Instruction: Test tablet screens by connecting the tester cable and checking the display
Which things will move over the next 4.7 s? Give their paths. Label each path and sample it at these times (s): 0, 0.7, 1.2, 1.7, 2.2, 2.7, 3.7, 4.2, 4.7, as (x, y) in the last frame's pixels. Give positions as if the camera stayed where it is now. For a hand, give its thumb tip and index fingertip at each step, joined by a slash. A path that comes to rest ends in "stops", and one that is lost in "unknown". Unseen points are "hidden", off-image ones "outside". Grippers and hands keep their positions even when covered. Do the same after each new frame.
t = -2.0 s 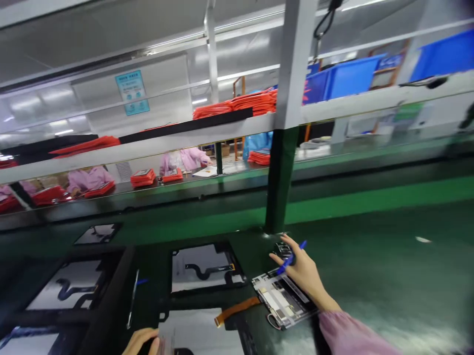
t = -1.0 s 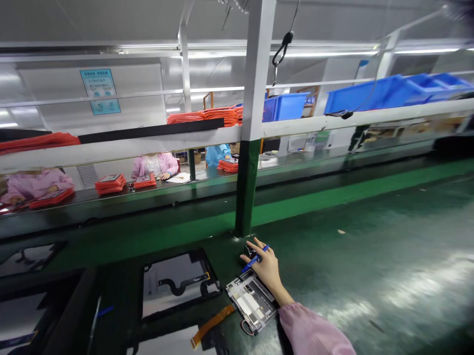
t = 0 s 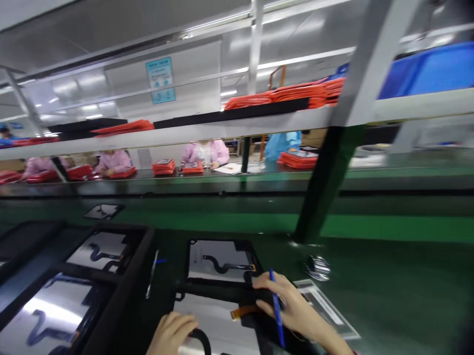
blue pen-like tool: (276, 308) (265, 307) (267, 303) (269, 307) (267, 310) (266, 314) (313, 297) stops
tablet screen with black ribbon cable: (216, 325) (218, 332) (214, 331) (223, 330) (223, 330) (223, 330) hidden hidden (222, 311)
orange tester flex cable: (246, 311) (251, 310) (252, 314) (245, 299) (245, 307) (245, 308) (277, 296) stops
left hand: outside/(200, 325) (202, 351)/(206, 349) (238, 308)/(232, 301) (242, 311)/(240, 320) (240, 317)/(241, 328) (240, 322)/(238, 332) unknown
right hand: (267, 298)/(258, 289) (254, 308)/(251, 308) (249, 312)/(264, 307) (244, 291)/(262, 298) (242, 304)/(262, 303) (241, 303)/(262, 307) (301, 287)/(306, 290) (299, 283)/(297, 287) (300, 283)/(297, 286)

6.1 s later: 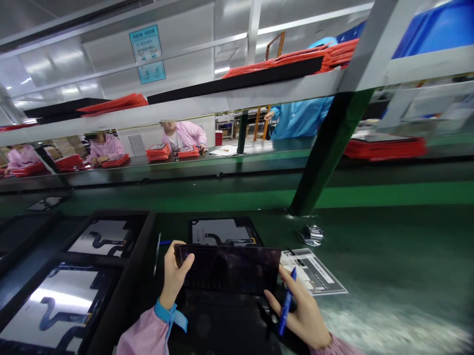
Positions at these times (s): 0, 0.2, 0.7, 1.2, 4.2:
blue pen-like tool: (287, 302) (287, 300) (283, 294) (302, 310) (305, 269)
tablet screen with black ribbon cable: (228, 270) (228, 270) (225, 267) (235, 283) (253, 300)
left hand: (193, 252)/(186, 250) (199, 258)/(187, 249) (198, 253)/(186, 246) (185, 244)/(185, 240) (198, 287)/(204, 287)
right hand: (268, 288)/(275, 263) (268, 286)/(275, 262) (262, 281)/(268, 256) (275, 283)/(278, 260) (284, 252)/(303, 264)

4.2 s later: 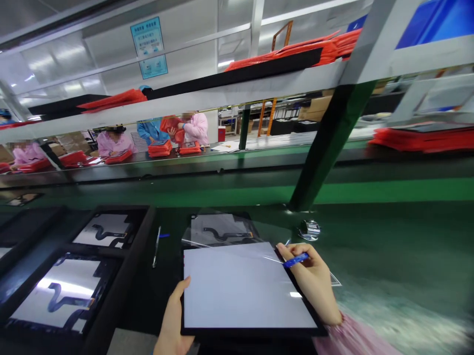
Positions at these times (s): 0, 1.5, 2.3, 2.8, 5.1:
blue pen-like tool: (295, 260) (305, 293) (289, 303) (293, 306) (296, 317)
tablet screen with black ribbon cable: (244, 288) (219, 275) (217, 276) (217, 276) (220, 298)
left hand: (193, 276)/(200, 276) (165, 279)/(182, 270) (167, 279)/(181, 271) (167, 278)/(184, 271) (183, 301)/(188, 296)
right hand: (276, 244)/(295, 255) (285, 275)/(285, 270) (267, 281)/(270, 279) (270, 280)/(270, 278) (274, 318)/(260, 314)

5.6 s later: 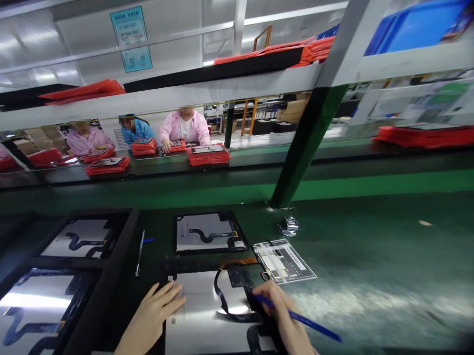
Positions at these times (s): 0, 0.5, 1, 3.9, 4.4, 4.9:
blue pen-like tool: (298, 318) (286, 311) (265, 305) (264, 265) (254, 275) (247, 277)
tablet screen with black ribbon cable: (215, 311) (193, 185) stops
orange tester flex cable: (239, 262) (241, 260) (245, 280) (248, 258) (231, 260) (227, 265)
left hand: (169, 310)/(187, 298) (224, 290)/(222, 272) (238, 309)/(233, 299) unknown
right hand: (276, 288)/(260, 298) (253, 287)/(266, 310) (253, 287)/(240, 280) (251, 255)/(244, 253) (241, 262)/(230, 256) (234, 266)/(235, 267)

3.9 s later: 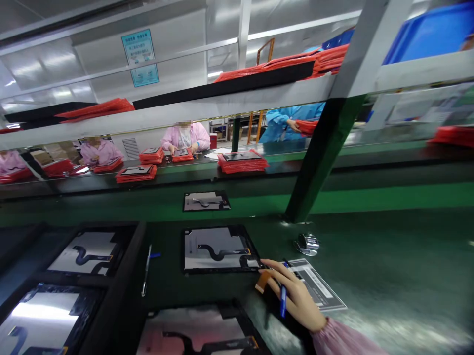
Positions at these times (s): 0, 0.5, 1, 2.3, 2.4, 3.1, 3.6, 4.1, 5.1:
blue pen-like tool: (284, 290) (273, 302) (264, 304) (280, 308) (280, 309) (280, 310) (282, 304) (283, 305) (284, 310)
tablet screen with black ribbon cable: hidden hidden (218, 311) (222, 323) stops
orange tester flex cable: (264, 280) (245, 282) (241, 288) (245, 298) (246, 298) (247, 301) (250, 293) (251, 293) (251, 297)
right hand: (268, 277)/(259, 274) (257, 285)/(245, 278) (249, 290)/(251, 291) (247, 303)/(263, 297) (247, 304)/(263, 297) (248, 309)/(263, 301) (249, 290)/(259, 292) (250, 292)/(260, 293) (250, 296)/(260, 297)

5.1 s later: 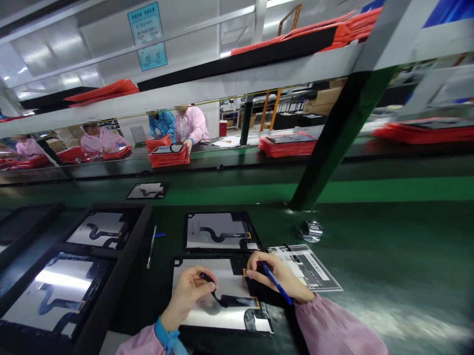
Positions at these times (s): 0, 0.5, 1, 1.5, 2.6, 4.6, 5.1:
tablet screen with black ribbon cable: (218, 294) (218, 294) (218, 294) (218, 294) (218, 294) (191, 293) (205, 280)
left hand: (217, 285)/(212, 277) (216, 287)/(218, 285) (209, 293)/(217, 293) (215, 313)/(231, 317) (246, 279)/(237, 287) (189, 298)/(182, 284) (187, 273)/(174, 256)

